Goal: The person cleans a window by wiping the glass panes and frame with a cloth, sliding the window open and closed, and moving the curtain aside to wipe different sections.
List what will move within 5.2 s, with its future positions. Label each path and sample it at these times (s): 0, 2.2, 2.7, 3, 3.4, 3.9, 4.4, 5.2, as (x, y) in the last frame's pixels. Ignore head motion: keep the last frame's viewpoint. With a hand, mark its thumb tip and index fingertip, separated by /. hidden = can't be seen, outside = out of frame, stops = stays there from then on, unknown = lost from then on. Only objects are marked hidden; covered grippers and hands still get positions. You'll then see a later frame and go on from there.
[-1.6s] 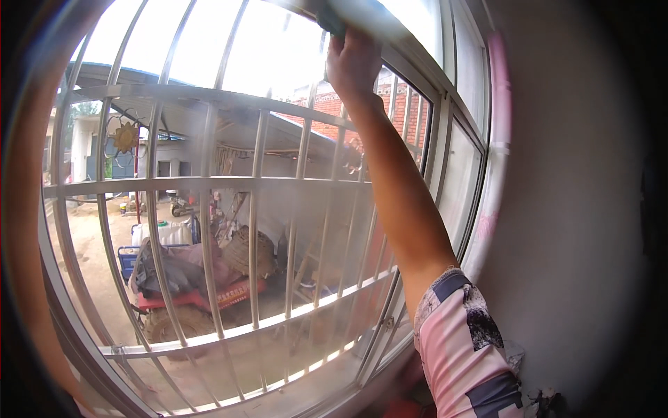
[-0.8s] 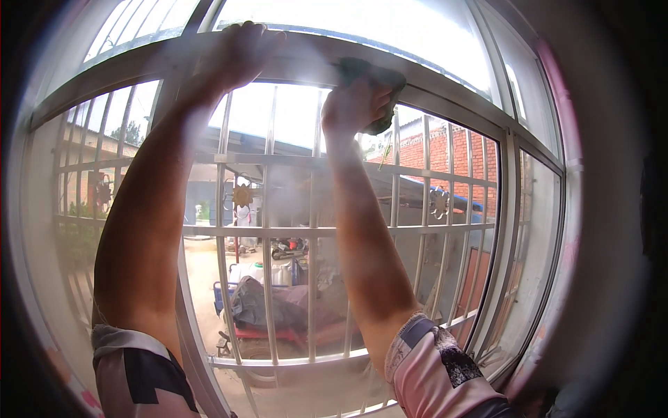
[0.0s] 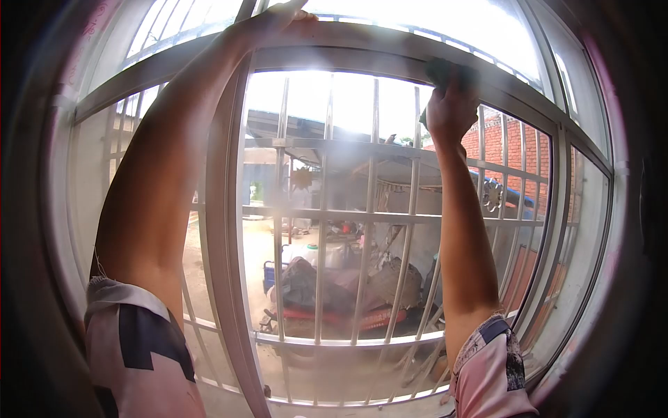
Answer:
green cleaning cloth: (447, 84) (544, 222) (489, 375) outside outside outside outside outside
right hand: (433, 85)/(449, 64) (540, 228)/(548, 216) (502, 372)/(497, 369) outside outside outside outside outside

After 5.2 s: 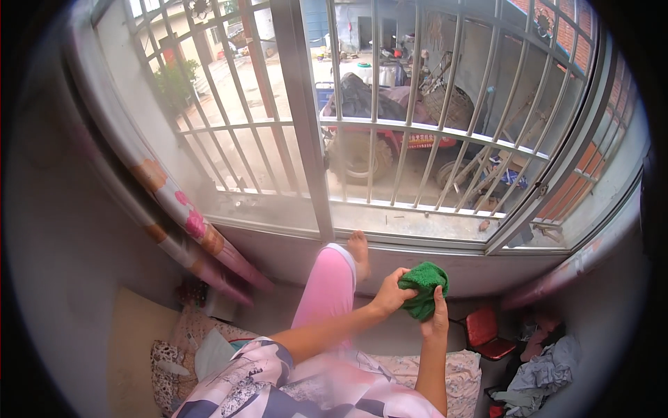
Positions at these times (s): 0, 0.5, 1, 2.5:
green cleaning cloth: (423, 289) (472, 173) (409, 17) (448, 110)
left hand: (416, 291)/(414, 276) (336, 161)/(320, 142) (307, 80)/(280, 55) (288, 73)/(267, 57)
right hand: (438, 287)/(432, 279) (471, 174)/(483, 165) (406, 39)/(399, 27) (450, 121)/(452, 106)

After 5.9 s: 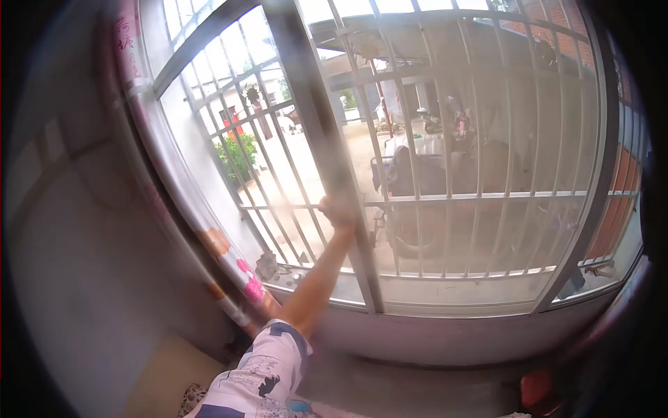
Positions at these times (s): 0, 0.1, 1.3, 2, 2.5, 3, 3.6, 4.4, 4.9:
green cleaning cloth: hidden hidden outside outside outside outside (466, 343) (331, 65) outside
sliding mesh window screen: (464, 157) (491, 160) (540, 176) (393, 76) stops
left hand: (359, 195)/(354, 196) (372, 195)/(364, 194) (492, 223)/(457, 202) (527, 270)/(546, 244) (363, 162)/(363, 137) (374, 160)/(379, 133) (386, 179)/(386, 146) (208, 79)/(193, 70) (221, 52)/(203, 46)
right hand: outside outside outside outside outside outside (465, 342)/(484, 338) (337, 76)/(328, 58) outside

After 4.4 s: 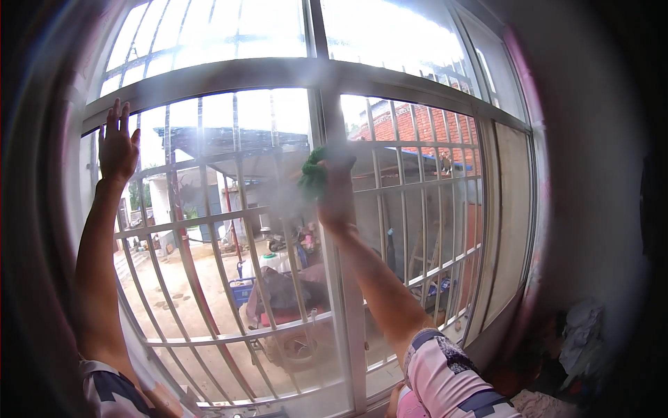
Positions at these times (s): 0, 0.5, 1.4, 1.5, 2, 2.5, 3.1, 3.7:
green cleaning cloth: (322, 171) (350, 75) (390, 85) (356, 87) (360, 104) (361, 84) (166, 108) (292, 87)
left hand: (132, 129)/(125, 102) (167, 99)/(150, 77) (164, 94)/(149, 70) (163, 93)/(150, 69) (140, 89)/(137, 71) (152, 84)/(144, 70) (167, 65)/(162, 73) (137, 99)/(133, 84)
right hand: (323, 185)/(323, 163) (348, 75)/(349, 65) (358, 81)/(360, 77) (352, 81)/(356, 78) (360, 99)/(356, 94) (365, 94)/(365, 77) (155, 119)/(155, 104) (292, 94)/(296, 86)

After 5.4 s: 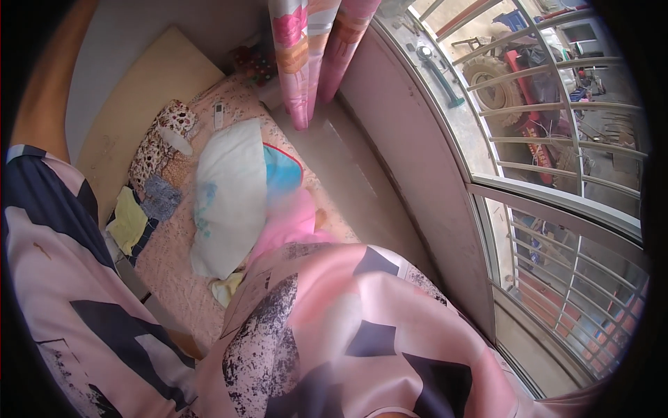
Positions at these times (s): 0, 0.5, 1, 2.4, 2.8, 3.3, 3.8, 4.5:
pink floral curtain: (313, 52) outside hidden hidden hidden hidden hidden hidden

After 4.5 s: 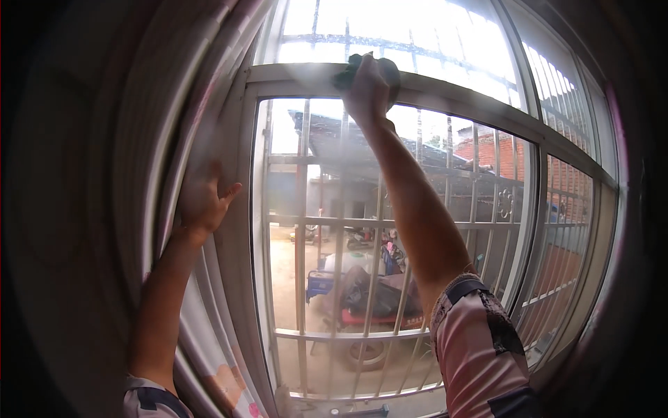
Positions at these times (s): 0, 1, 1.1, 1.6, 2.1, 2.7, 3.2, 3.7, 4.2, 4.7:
green cleaning cloth: (367, 79) (379, 83) (415, 93) (274, 88) (260, 226) (257, 191) (349, 111) (314, 112) (429, 126) (406, 184)
pink floral curtain: (167, 209) (176, 189) (168, 197) (176, 231) (176, 260) (178, 269) (172, 226) (182, 215) (170, 205) (169, 188)
left hand: (237, 185)/(217, 164) (232, 184)/(221, 163) (233, 185)/(222, 164) (234, 179)/(231, 157) (214, 183)/(228, 157) (221, 176)/(228, 157) (244, 176)/(229, 153) (257, 179)/(235, 156) (239, 175)/(223, 155) (235, 164)/(224, 145)
right hand: (344, 75)/(362, 60) (356, 91)/(363, 75) (392, 94)/(408, 81) (279, 96)/(287, 78) (262, 233)/(256, 210) (254, 196)/(252, 179) (333, 125)/(335, 102) (294, 130)/(289, 108) (411, 132)/(417, 110) (401, 201)/(393, 186)

